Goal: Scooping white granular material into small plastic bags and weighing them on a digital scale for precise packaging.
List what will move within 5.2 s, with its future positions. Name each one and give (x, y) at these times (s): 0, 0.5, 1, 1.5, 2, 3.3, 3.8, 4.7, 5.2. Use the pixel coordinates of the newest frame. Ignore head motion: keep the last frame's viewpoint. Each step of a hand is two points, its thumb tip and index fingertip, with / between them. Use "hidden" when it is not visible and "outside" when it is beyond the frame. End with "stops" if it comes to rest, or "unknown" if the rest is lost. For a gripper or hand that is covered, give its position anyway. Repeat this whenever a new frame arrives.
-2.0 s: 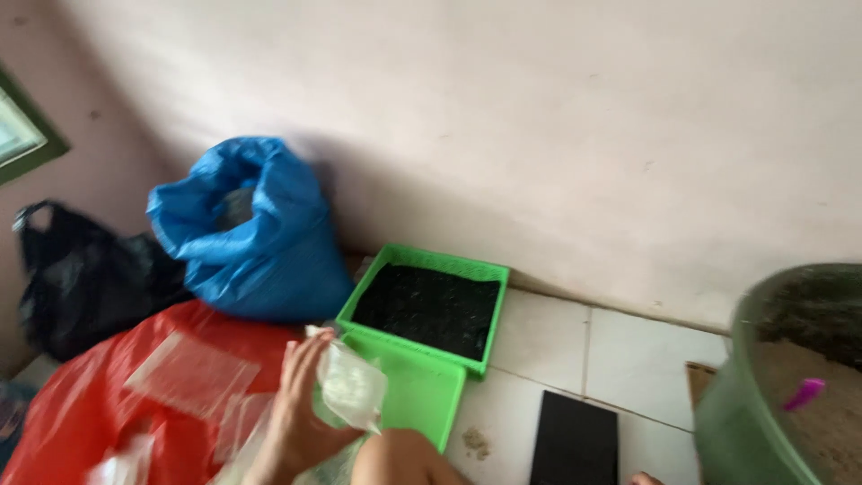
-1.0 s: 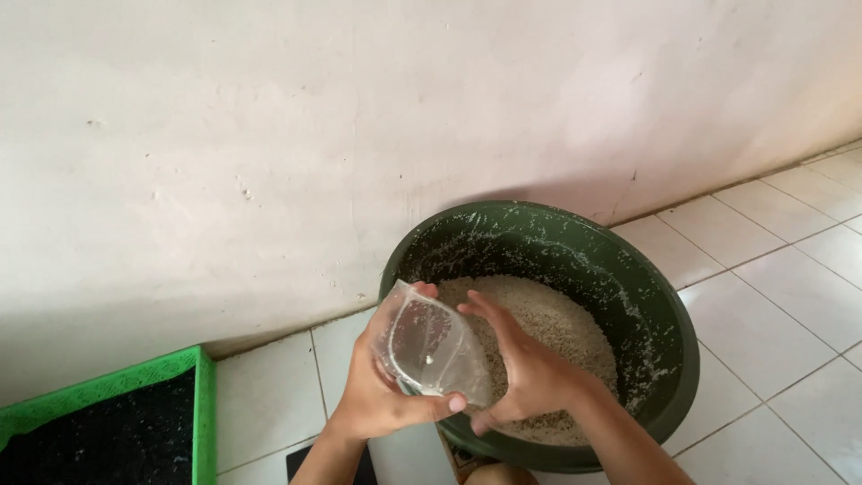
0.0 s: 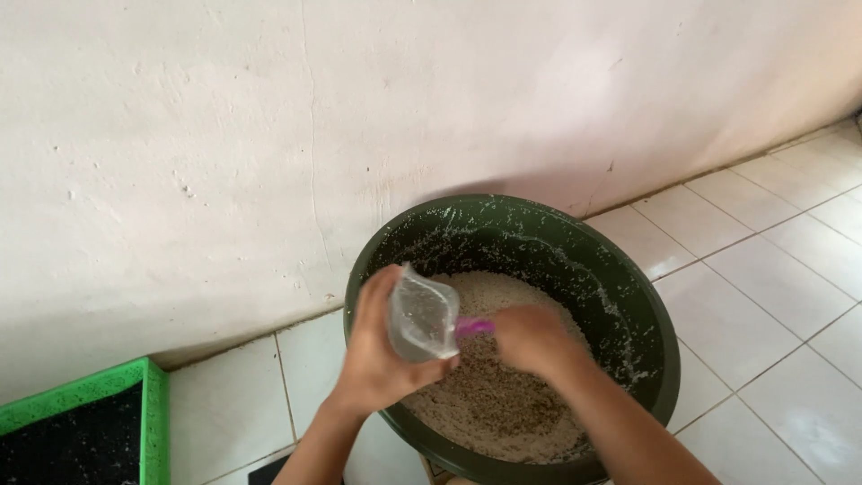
small clear plastic pouch: (423, 317) (444, 327) (445, 328) (447, 334) (448, 330) (444, 331) (448, 330) stops
pink plastic scoop: (474, 327) (488, 336) (492, 338) (510, 316) (511, 306) (477, 314) (526, 324) (516, 333) (468, 331)
left hand: (457, 363)/(407, 266) (457, 373)/(418, 294) (458, 374)/(418, 293) (456, 380)/(421, 300) (458, 381)/(422, 298) (456, 377)/(406, 281) stops
right hand: (519, 344)/(509, 344) (516, 349)/(530, 368) (517, 361)/(529, 373) (531, 332)/(548, 348) (534, 321)/(550, 343) (520, 346)/(522, 370) (564, 344)/(580, 375) (564, 348)/(563, 369) (504, 357)/(516, 374)

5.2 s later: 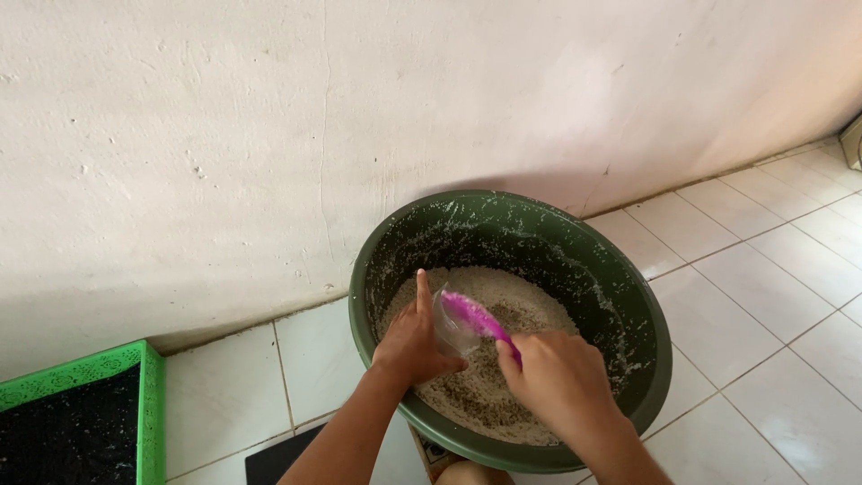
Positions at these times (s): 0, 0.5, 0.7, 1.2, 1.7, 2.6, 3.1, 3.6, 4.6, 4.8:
pink plastic scoop: (477, 318) (499, 331) (480, 361) (508, 334) (480, 313) (497, 385) (521, 346) (470, 319) (497, 339) (515, 298)
right hand: (509, 344)/(519, 362) (527, 341)/(545, 364) (491, 356)/(522, 376) (542, 352)/(540, 366) (511, 347)/(521, 372) (524, 389)/(545, 396) (563, 365)/(567, 384) (505, 341)/(517, 365) (528, 348)/(555, 370) (557, 328)/(558, 352)

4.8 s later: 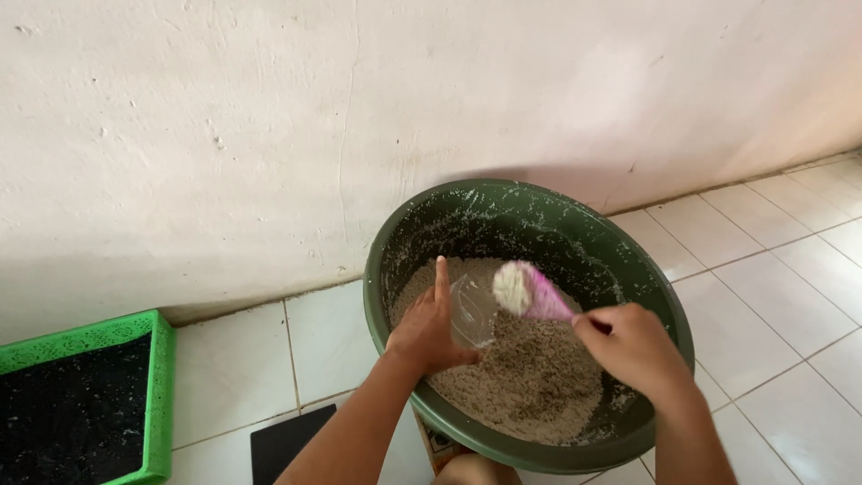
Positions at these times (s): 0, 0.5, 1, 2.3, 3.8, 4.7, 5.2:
pink plastic scoop: (539, 295) (520, 294) (512, 390) (520, 325) (513, 339) (527, 294) (522, 353)
left hand: (476, 361)/(437, 257) (476, 360)/(438, 257) (475, 359)/(441, 258) (479, 351)/(443, 261) (460, 346)/(431, 256) (463, 354)/(433, 258) (461, 362)/(440, 263)
right hand: (581, 329)/(581, 353) (558, 327)/(565, 344) (526, 386)/(567, 391) (547, 343)/(565, 365) (543, 354)/(553, 359) (569, 342)/(558, 337) (556, 381)/(558, 354)

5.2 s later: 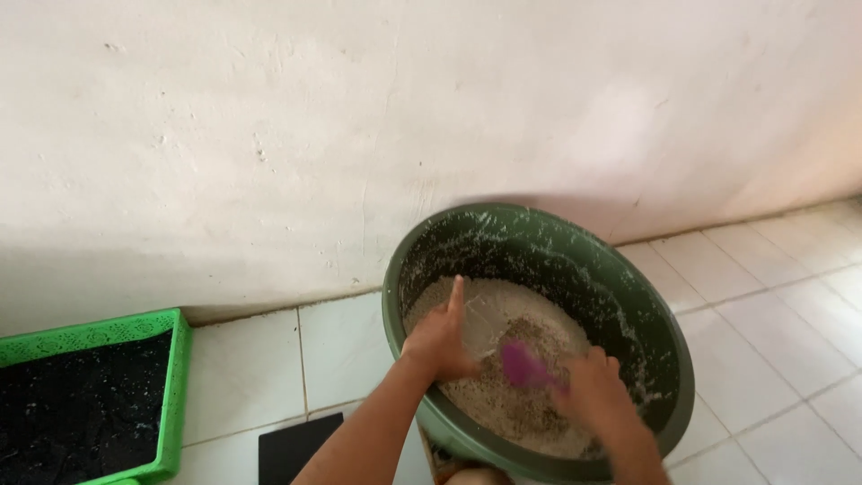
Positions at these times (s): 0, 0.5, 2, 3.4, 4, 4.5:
small clear plastic pouch: (480, 330) (469, 332) (497, 338) (479, 308) (300, 464) (302, 473)
pink plastic scoop: (527, 366) (489, 382) (521, 390) stops
left hand: (469, 370)/(455, 276) (438, 339)/(443, 277) (465, 317)/(459, 288) (408, 326)/(406, 267) outside/(237, 469) outside/(252, 473)
right hand: (557, 395)/(560, 370) (489, 354)/(489, 354) (543, 314)/(543, 314) (521, 313)/(542, 276) (337, 453)/(347, 420) outside

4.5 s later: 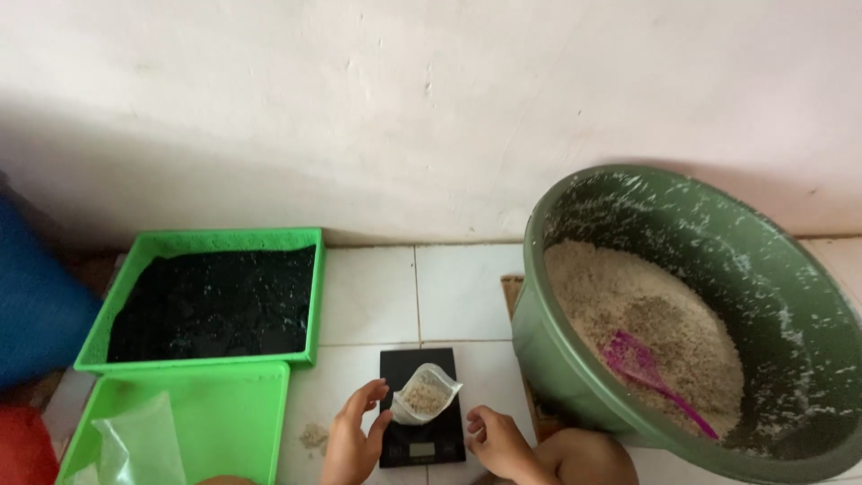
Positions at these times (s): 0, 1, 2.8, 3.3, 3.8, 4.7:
small clear plastic pouch: (424, 395) (428, 397) (412, 377) (434, 378) (444, 380) (428, 385)
pink plastic scoop: (642, 369) (642, 369) (661, 309) (636, 321) (631, 348) (650, 334)
left hand: (387, 417)/(382, 385) (395, 408)/(396, 396) (383, 380)/(383, 381) (405, 374)/(404, 368) (416, 381)/(421, 373) (407, 414)/(395, 370)
right hand: (473, 442)/(471, 425) (461, 440)/(469, 430) (693, 335)/(698, 358) (674, 345)/(672, 356) (655, 359)/(669, 371) (666, 346)/(674, 372)

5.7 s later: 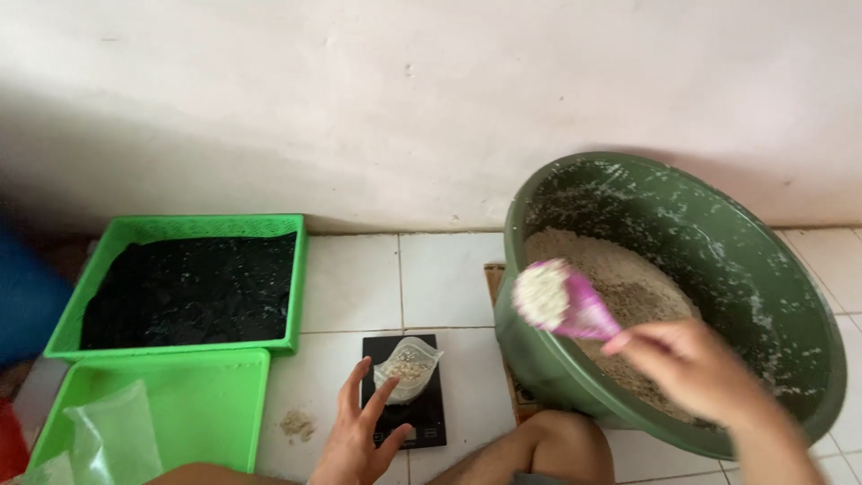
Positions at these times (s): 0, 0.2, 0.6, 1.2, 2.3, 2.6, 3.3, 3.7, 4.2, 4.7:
pink plastic scoop: (572, 304) (465, 346) (432, 345) (426, 353) (588, 306) (595, 298) (610, 302) (621, 295) (594, 282) (426, 348)
left hand: (408, 432)/(397, 380) (405, 434)/(397, 380) (401, 431)/(393, 379) (401, 431)/(395, 381) (338, 393)/(327, 380) (386, 409)/(372, 388) (390, 397)/(401, 394) (382, 401)/(369, 369) (372, 413)/(378, 368) (375, 413)/(380, 371)
right hand: (623, 345)/(608, 354) (505, 380)/(506, 401) (471, 369)/(468, 380) (469, 362)/(468, 356) (613, 321)/(616, 337) (625, 313)/(617, 326) (636, 318)/(639, 324) (651, 318)/(647, 327) (644, 324)/(629, 329) (468, 375)/(465, 381)

